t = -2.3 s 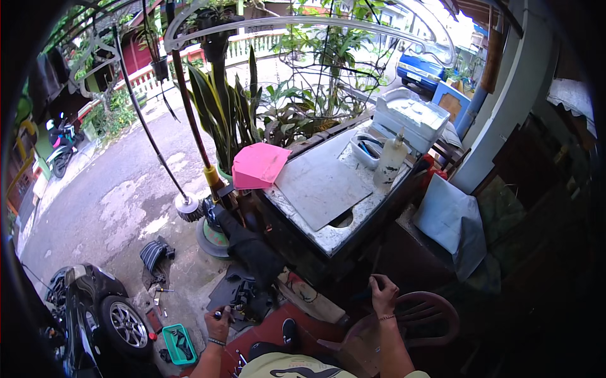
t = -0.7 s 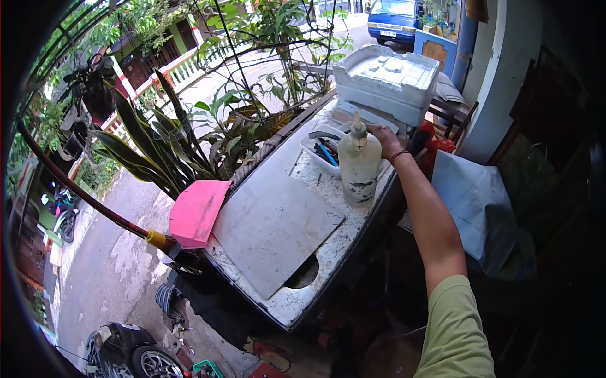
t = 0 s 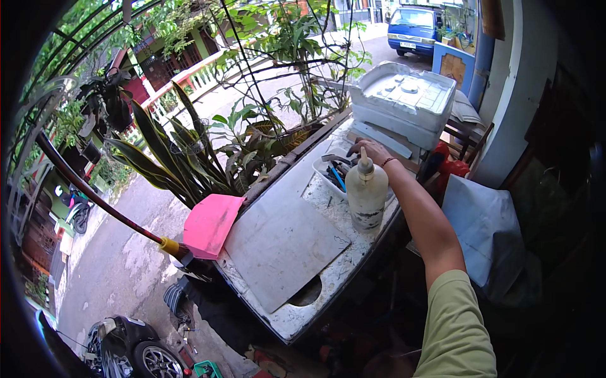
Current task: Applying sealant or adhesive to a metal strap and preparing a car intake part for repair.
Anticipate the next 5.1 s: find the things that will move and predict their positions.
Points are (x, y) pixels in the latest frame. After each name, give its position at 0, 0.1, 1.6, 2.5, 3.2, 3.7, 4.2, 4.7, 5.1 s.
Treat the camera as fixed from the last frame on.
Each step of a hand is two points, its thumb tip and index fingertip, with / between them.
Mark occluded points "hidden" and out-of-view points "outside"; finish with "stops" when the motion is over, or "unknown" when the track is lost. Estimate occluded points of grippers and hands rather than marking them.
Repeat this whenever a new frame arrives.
shiny metal strap tongs: (338, 159) (338, 159) (398, 161) (353, 330) hidden hidden hidden outside (160, 376)
spark plug: hidden hidden hidden (290, 323) (283, 355) outside outside outside outside
left hand: (205, 377)/(204, 377) (203, 377)/(202, 375) (194, 360)/(198, 364) (303, 310)/(303, 301) (294, 345)/(297, 340) outside outside outside outside/(158, 377)
right hand: (354, 158)/(349, 152) (353, 158)/(348, 154) (415, 173)/(416, 175) (337, 330)/(338, 323) (305, 344)/(306, 336) outside outside outside (159, 364)/(164, 369)

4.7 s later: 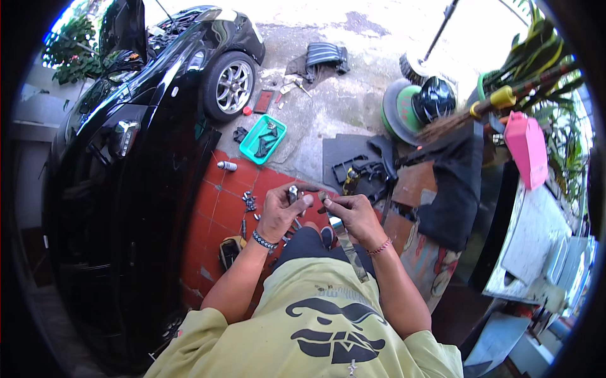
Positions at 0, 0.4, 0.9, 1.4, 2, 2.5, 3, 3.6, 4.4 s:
shiny metal strap tongs: (347, 244) (327, 165) (263, 79) (237, 55) (225, 51) (240, 45) (266, 30) (311, 36) (305, 93)
spark plug: (293, 194) (275, 138) (236, 68) (223, 56) (215, 54) (220, 43) (233, 45) (256, 61) (281, 112)
left hand: (311, 199)/(316, 196) (281, 137)/(284, 135) (239, 63)/(242, 68) (224, 53)/(227, 56) (216, 51)/(218, 54) (221, 44)/(218, 45) (235, 41)/(238, 44) (261, 57)/(264, 57) (285, 110)/(283, 111)
right hand: (326, 201)/(324, 206) (311, 126)/(305, 136) (254, 63)/(254, 70) (232, 44)/(234, 50) (219, 43)/(223, 47) (231, 37)/(236, 40) (252, 23)/(252, 30) (306, 24)/(305, 28) (303, 83)/(304, 85)

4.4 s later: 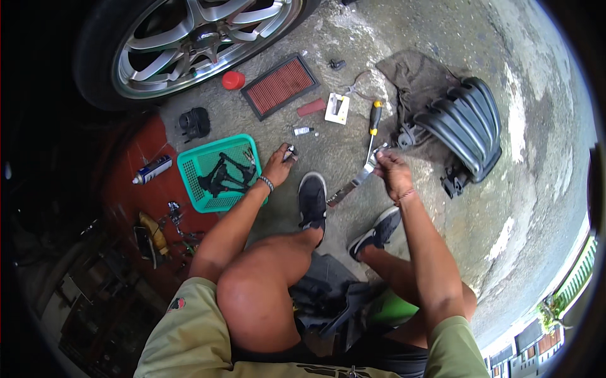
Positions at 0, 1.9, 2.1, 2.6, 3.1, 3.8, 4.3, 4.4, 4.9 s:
shiny metal strap tongs: (358, 180) hidden hidden hidden hidden hidden hidden hidden (332, 143)
spark plug: (288, 153) (301, 144) (302, 144) (303, 146) (306, 147) (307, 148) stops
left hand: (296, 158)/(293, 153) (300, 147)/(298, 143) (300, 147)/(299, 141) (300, 150)/(300, 143) (302, 151)/(300, 147) (304, 153)/(303, 150) stops
right hand: (379, 154)/(377, 153) (308, 146)/(308, 139) (310, 145)/(310, 138) (308, 148)/(308, 140) (311, 147)/(312, 142) (311, 149)/(312, 144) (314, 151)/(313, 145) (313, 153)/(315, 149) (310, 147)/(315, 149)

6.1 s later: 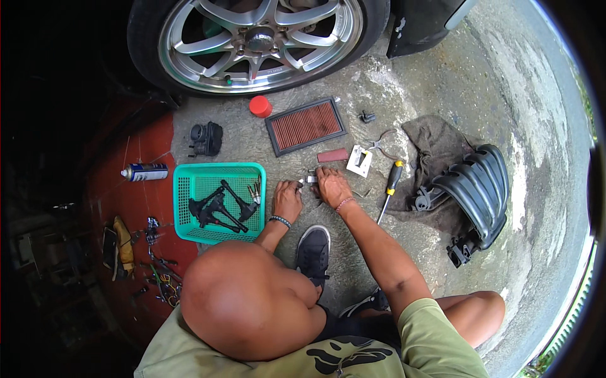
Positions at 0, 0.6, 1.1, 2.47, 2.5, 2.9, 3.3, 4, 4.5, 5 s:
spark plug: (299, 184) (301, 190) hidden (335, 195) (335, 195) (335, 196) (329, 199) (327, 196) (332, 193) (348, 190)
small white adhesive tube: (312, 180) (312, 186) (292, 187) hidden hidden (290, 192) (296, 187) (294, 187) (293, 188) hidden
left hand: (298, 192)/(298, 184) (306, 198)/(307, 192) (307, 197)/(309, 194) (320, 194)/(320, 190) (320, 194)/(319, 190) (322, 192)/(318, 191) (323, 193)/(316, 195) (319, 185)/(318, 199) (325, 184)/(323, 193) (320, 179)/(315, 186)
right hand: (320, 179)/(320, 174) (318, 180)/(319, 173) (319, 172)/(318, 167) (327, 195)/(329, 197) (327, 196)/(329, 196) (328, 196)/(331, 195) (326, 199)/(329, 202) (329, 199)/(331, 193) (334, 196)/(336, 190) (345, 191)/(347, 186)

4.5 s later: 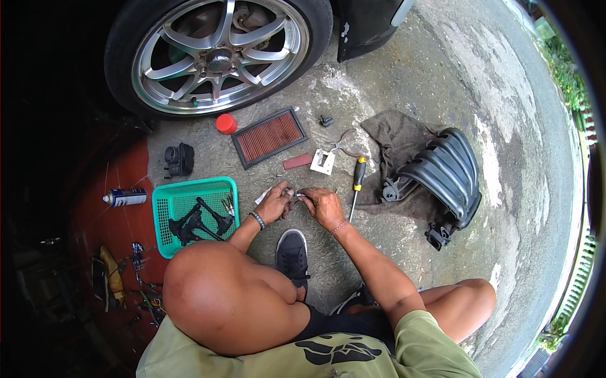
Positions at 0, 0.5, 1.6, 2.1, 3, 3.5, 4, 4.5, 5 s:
shiny metal strap tongs: (302, 191) (302, 191) (338, 121) (445, 114) (486, 154) (554, 144) (543, 143) (539, 145) (540, 148)
spark plug: (300, 196) (315, 191) (445, 127) (439, 176) (446, 195) (444, 228) (431, 224) (429, 231) (427, 228)
small white adhesive tube: (263, 197) hidden hidden (340, 253) hidden hidden hidden hidden hidden
left hand: (292, 188)/(292, 197) (288, 186)/(285, 193) (298, 105)/(314, 91) (421, 152)/(443, 141) (493, 106)/(480, 145) (541, 69)/(506, 117) (541, 100)/(503, 130) (544, 101)/(503, 136) (546, 110)/(505, 131)
right hand: (303, 198)/(304, 193) (312, 192)/(314, 187) (442, 132)/(436, 133) (440, 185)/(430, 173) (447, 204)/(441, 187) (435, 240)/(441, 220) (424, 235)/(431, 221) (426, 239)/(428, 228) (427, 234)/(431, 226)

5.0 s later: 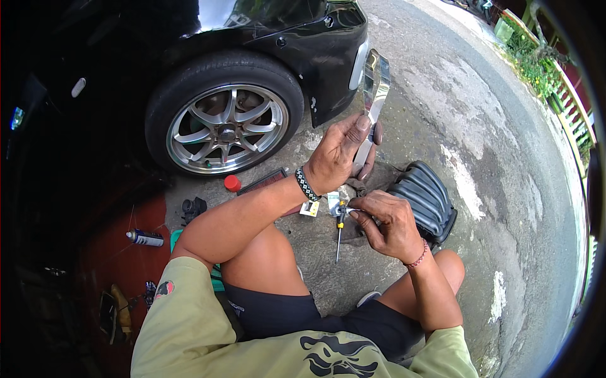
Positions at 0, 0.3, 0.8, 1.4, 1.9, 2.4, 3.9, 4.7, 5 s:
shiny metal strap tongs: (367, 136) (368, 137) (367, 137) (347, 122) (341, 117) (340, 119) (358, 120) (337, 109) (335, 110)
spark plug: (354, 210) (353, 209) (350, 209) (363, 195) (367, 198) (354, 200) (351, 201) (350, 193) (349, 192)
left hand: (367, 118)/(378, 139) (368, 118)/(378, 140) (368, 119)/(378, 140) (334, 98)/(360, 123) (326, 103)/(357, 123) (319, 96)/(353, 119) (354, 111)/(368, 132) (334, 94)/(350, 109) (332, 93)/(347, 109)
right hand: (357, 215)/(355, 207) (358, 215)/(356, 206) (358, 214)/(354, 205) (365, 201)/(367, 193) (369, 196)/(368, 199) (355, 197)/(352, 196) (366, 208)/(358, 191) (368, 201)/(361, 186) (370, 205)/(359, 185)

